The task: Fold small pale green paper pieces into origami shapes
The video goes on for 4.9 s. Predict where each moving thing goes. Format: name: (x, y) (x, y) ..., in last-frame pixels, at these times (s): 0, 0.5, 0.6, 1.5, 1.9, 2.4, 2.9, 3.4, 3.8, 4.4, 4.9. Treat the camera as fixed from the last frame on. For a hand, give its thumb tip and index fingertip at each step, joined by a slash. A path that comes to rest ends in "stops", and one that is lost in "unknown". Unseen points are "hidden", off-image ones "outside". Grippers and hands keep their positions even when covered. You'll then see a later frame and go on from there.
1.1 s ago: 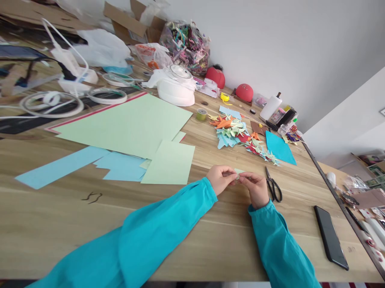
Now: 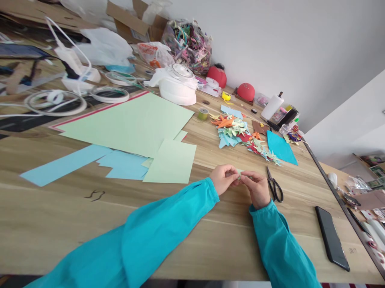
left hand: (242, 176)/(239, 177) (242, 176)/(239, 177) (242, 177)/(239, 177) (242, 178)/(239, 177) (241, 177)/(238, 176) (240, 175)/(237, 175) (237, 175)/(237, 175) (238, 176)/(237, 176) (241, 175)/(235, 168) stops

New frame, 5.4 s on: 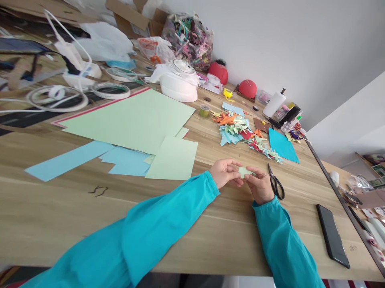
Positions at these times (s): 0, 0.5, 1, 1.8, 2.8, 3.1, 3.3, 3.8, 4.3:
folded pale green origami piece: (244, 172) (243, 172) (243, 172) (241, 170) (244, 170) (242, 168) (242, 168) (240, 165) (239, 164)
left hand: (247, 175)/(242, 167) (246, 175)/(243, 167) (246, 175)/(243, 167) (237, 175)/(238, 179) (241, 177)/(244, 167) (244, 179)/(245, 173) (245, 178)/(244, 173) (244, 171)/(241, 168) (243, 172)/(241, 169)
right hand: (245, 176)/(247, 168) (245, 176)/(246, 169) (245, 175)/(246, 169) (242, 175)/(239, 168) (249, 171)/(248, 167) (248, 172)/(246, 168) (248, 171)/(247, 168) (242, 177)/(242, 171) (243, 175)/(242, 174)

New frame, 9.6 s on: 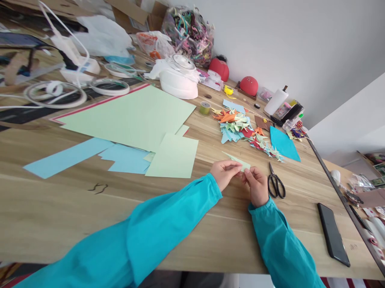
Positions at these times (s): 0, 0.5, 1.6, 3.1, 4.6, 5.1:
folded pale green origami piece: (241, 164) (241, 163) (241, 162) (248, 167) (253, 168) (255, 165)
right hand: (246, 170)/(245, 177) (244, 170)/(244, 178) (247, 169)/(245, 177) (258, 165)/(254, 174) (243, 171)/(242, 173) (246, 171)/(246, 172)

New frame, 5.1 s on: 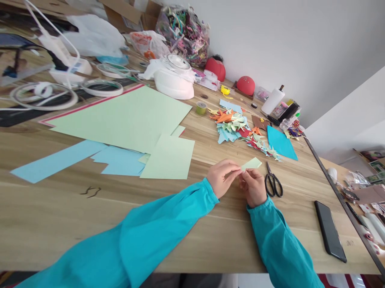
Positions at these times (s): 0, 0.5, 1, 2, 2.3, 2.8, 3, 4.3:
folded pale green origami piece: (251, 165) (253, 166) (251, 172) (244, 176) (239, 183) (239, 185) (237, 185) (250, 169)
left hand: (241, 170)/(244, 170) (242, 172)/(245, 174) (239, 163)/(239, 167) (234, 165)/(236, 166) (238, 173)/(241, 171) (244, 175)/(240, 174) (243, 169)/(238, 176) (241, 165)/(235, 165)
right hand: (242, 170)/(243, 172) (242, 172)/(242, 169) (252, 179)/(248, 178) (249, 185)/(241, 181) (245, 190)/(237, 187) (246, 191)/(239, 190) (245, 192)/(239, 191) (246, 170)/(247, 168)

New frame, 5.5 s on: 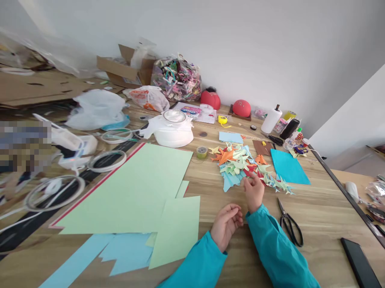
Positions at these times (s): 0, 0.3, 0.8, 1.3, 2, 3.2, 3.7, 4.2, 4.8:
small pale green paper square: (177, 229) (177, 229) (177, 229) (189, 218) (249, 229) (248, 205) (248, 216) (247, 217) (246, 210)
left hand: (239, 208)/(239, 210) (240, 209)/(240, 210) (254, 231)/(251, 230) (187, 257)/(206, 225) (253, 241)/(254, 218) (234, 226)/(239, 222) (229, 219)/(235, 216) (235, 225)/(239, 226) (241, 234)/(246, 222)
right hand: (245, 176)/(249, 172) (253, 207)/(253, 206) (257, 206)/(256, 206) (254, 209)/(250, 207) (255, 234)/(251, 218) (256, 233)/(248, 227) (258, 236)/(248, 222) (252, 239)/(247, 228) (253, 223)/(254, 228)

